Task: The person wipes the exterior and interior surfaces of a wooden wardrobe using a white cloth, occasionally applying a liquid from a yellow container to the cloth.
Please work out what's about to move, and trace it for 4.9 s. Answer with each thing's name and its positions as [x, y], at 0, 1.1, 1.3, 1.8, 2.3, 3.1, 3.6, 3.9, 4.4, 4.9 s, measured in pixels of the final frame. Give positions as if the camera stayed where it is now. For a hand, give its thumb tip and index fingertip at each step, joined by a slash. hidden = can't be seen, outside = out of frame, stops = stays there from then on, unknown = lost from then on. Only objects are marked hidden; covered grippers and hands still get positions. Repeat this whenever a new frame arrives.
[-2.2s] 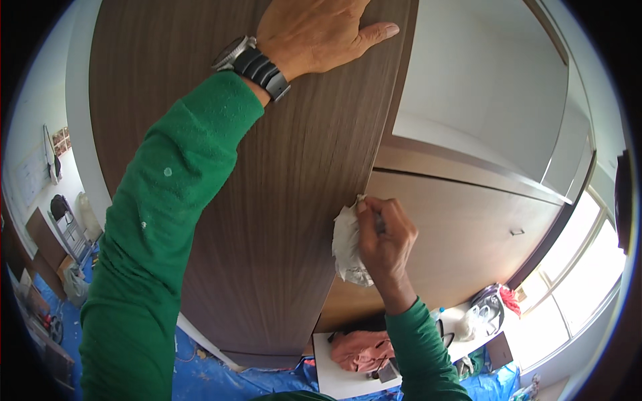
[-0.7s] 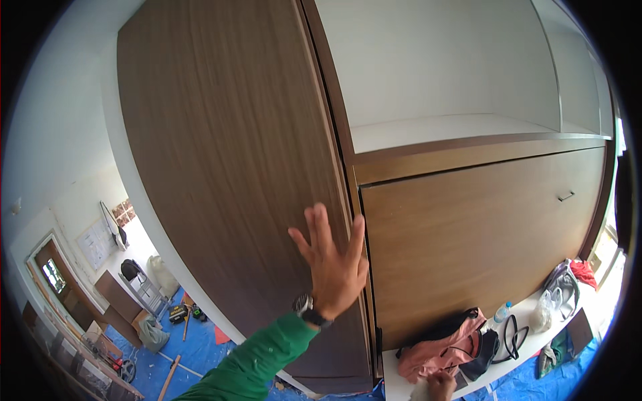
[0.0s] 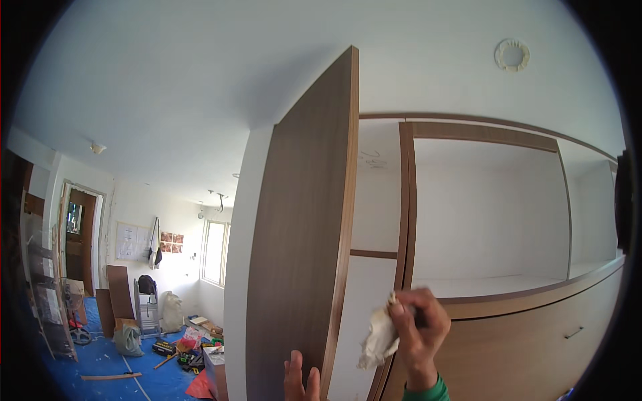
white cloth: [379, 337] [361, 250] [372, 174] [376, 129] [374, 104] [384, 75] [392, 78] [391, 93] [372, 193] [368, 225]
tall dark wooden wardrobe door: [301, 256] [299, 256] [306, 253] [308, 257] [298, 261] [319, 259] [320, 262] [328, 256] [309, 252] [307, 249]
left hand: outside/[317, 369] outside/[318, 364] [332, 400]/[328, 362] [335, 400]/[332, 362] [334, 397]/[330, 365] [348, 394]/[344, 366] [356, 392]/[354, 365] [355, 394]/[354, 366] [345, 397]/[342, 365] unknown
right hand: [393, 309]/[397, 301] [355, 189]/[361, 184] [366, 125]/[372, 127] [373, 84]/[374, 86] [368, 64]/[374, 66] [369, 47]/[381, 46] [375, 46]/[391, 47] [379, 61]/[393, 62] [376, 130]/[384, 134] [370, 154]/[378, 160]

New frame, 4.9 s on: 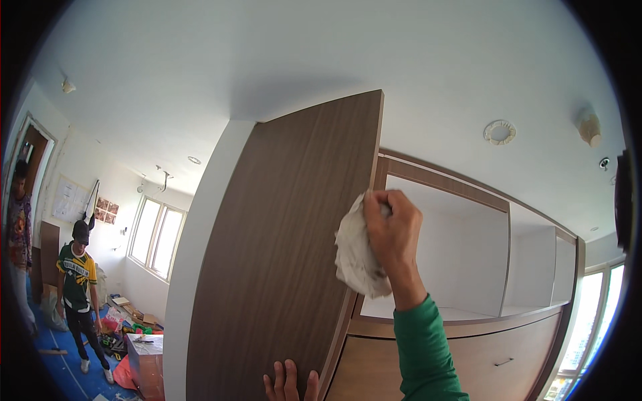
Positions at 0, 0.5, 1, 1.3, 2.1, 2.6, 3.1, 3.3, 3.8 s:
white cloth: [356, 249] [368, 224] [377, 176] [392, 115] [379, 144] [372, 174] [376, 129] [360, 202] [353, 297]
right hand: [374, 188]/[377, 193] [378, 177]/[376, 179] [385, 136]/[385, 135] [390, 85]/[391, 88] [385, 112]/[383, 116] [378, 131]/[380, 139] [381, 95]/[382, 101] [372, 154]/[373, 161] [358, 253]/[355, 251]

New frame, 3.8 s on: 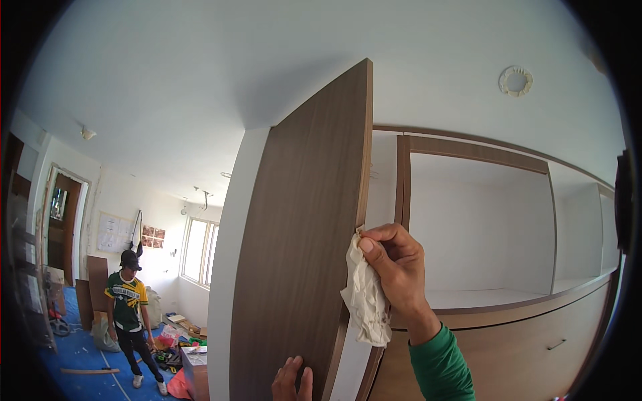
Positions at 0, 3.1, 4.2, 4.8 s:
tall dark wooden wardrobe door: [301, 256] outside outside outside
left hand: outside/[309, 367] outside outside unknown

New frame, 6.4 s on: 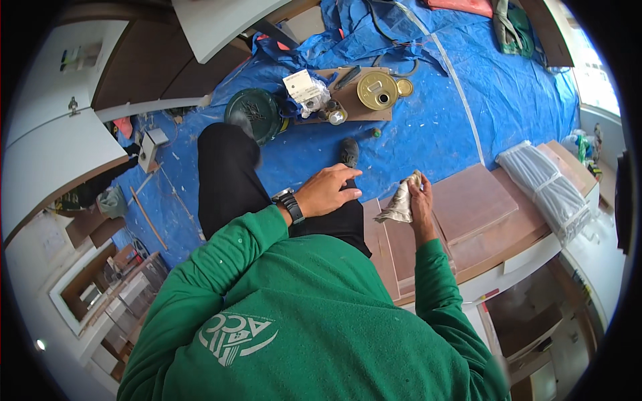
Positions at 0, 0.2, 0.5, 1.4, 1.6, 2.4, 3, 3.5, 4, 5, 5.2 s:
white cloth: [399, 203] [397, 213] [381, 219] [391, 169] [395, 156] [398, 135] [410, 168] [410, 158] [412, 165] [387, 129] [384, 137]
green and yellow metal can: [376, 90] [376, 90] [376, 90] [377, 92] [377, 92] [381, 97] [394, 112] [394, 106] [394, 109] [376, 96] [374, 93]
left hand: [359, 194]/[360, 174] [350, 183]/[350, 165] [345, 163]/[345, 148] [368, 94]/[364, 83] [374, 93]/[369, 81] [384, 102]/[382, 100] [412, 135]/[410, 132] [407, 126]/[408, 124] [410, 135]/[412, 130] [373, 104]/[371, 100] [369, 99]/[371, 95]
right hand: [410, 180]/[414, 173] [410, 191]/[410, 184] [400, 200]/[401, 191] [398, 144]/[394, 138] [397, 130]/[394, 130] [390, 108]/[397, 105] [408, 134]/[415, 137] [407, 126]/[414, 129] [407, 131]/[416, 135] [392, 111]/[392, 111] [396, 118]/[394, 114]

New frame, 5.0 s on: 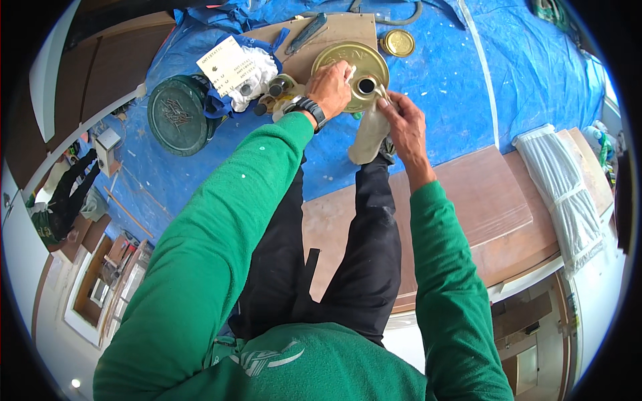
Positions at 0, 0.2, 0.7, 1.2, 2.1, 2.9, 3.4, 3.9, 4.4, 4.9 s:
white cloth: [370, 130] [362, 156] [313, 265] [255, 271] hidden hidden hidden hidden hidden hidden
green and yellow metal can: [349, 75] [345, 70] [312, 83] [312, 83] hidden hidden hidden hidden hidden hidden
left hand: [347, 83]/[344, 76] [341, 74]/[343, 66] [239, 180]/[242, 173] [80, 294]/[82, 290] unknown
right hand: [380, 101]/[381, 97] [387, 122]/[383, 111] [340, 212]/[329, 184] [257, 254]/[220, 240] unknown

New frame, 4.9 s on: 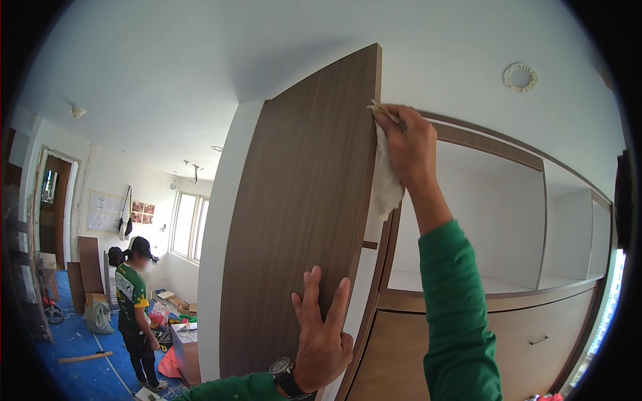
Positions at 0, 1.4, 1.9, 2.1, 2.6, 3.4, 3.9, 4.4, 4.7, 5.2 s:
white cloth: [386, 172] [406, 114] [403, 158] [367, 243] [370, 225] [398, 89] [357, 319] [357, 321] [400, 147] [410, 98]
tall dark wooden wardrobe door: [299, 236] [305, 242] [309, 238] [291, 233] [288, 236] [302, 240] [298, 243] [298, 246] [306, 245] [314, 248]
left hand: [337, 332]/[344, 281] [345, 327]/[362, 285] [347, 328]/[362, 291] [325, 326]/[344, 285] [326, 329]/[349, 288] [344, 328]/[355, 288] [336, 327]/[325, 281] [332, 334]/[327, 283] [338, 333]/[338, 283] [351, 333]/[349, 288]
right hand: [383, 123]/[384, 118] [381, 60]/[390, 57] [390, 115]/[380, 108] [368, 204]/[347, 199] [373, 181]/[359, 173] [375, 49]/[376, 45] [358, 273]/[339, 267] [356, 270]/[339, 265] [380, 95]/[376, 90] [382, 54]/[384, 52]

